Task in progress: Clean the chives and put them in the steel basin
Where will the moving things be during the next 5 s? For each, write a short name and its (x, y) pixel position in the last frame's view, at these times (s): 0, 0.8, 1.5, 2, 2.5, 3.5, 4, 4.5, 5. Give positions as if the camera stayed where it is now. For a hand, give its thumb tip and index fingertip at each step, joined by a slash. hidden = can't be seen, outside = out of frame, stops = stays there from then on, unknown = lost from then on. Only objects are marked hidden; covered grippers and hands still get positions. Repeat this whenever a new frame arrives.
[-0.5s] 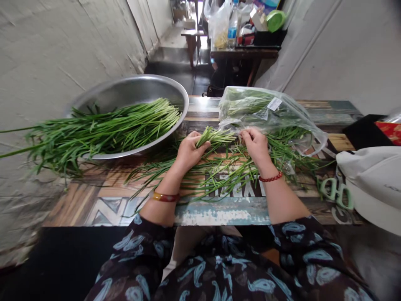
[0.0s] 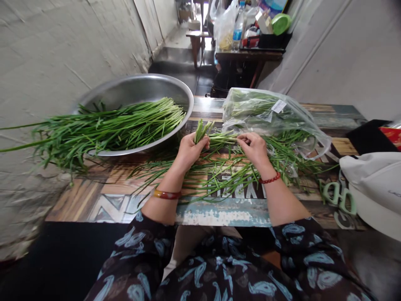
small bunch of green chives: (200, 135) (208, 141) (211, 144) (210, 143) (211, 146) (213, 141) (203, 138) (208, 141) (208, 141)
left hand: (209, 138)/(208, 142) (214, 147)/(213, 149) (217, 149)/(211, 156) (214, 148)/(208, 155) (217, 153)/(212, 159) (215, 148)/(209, 155) (211, 140)/(210, 145) (215, 146)/(216, 147) (217, 147)/(209, 154)
right hand: (238, 140)/(237, 140) (231, 145)/(229, 145) (226, 145)/(225, 149) (235, 152)/(235, 151) (222, 149)/(224, 154) (247, 132)/(240, 139) (230, 147)/(228, 145) (230, 144)/(227, 148) (247, 130)/(242, 142)

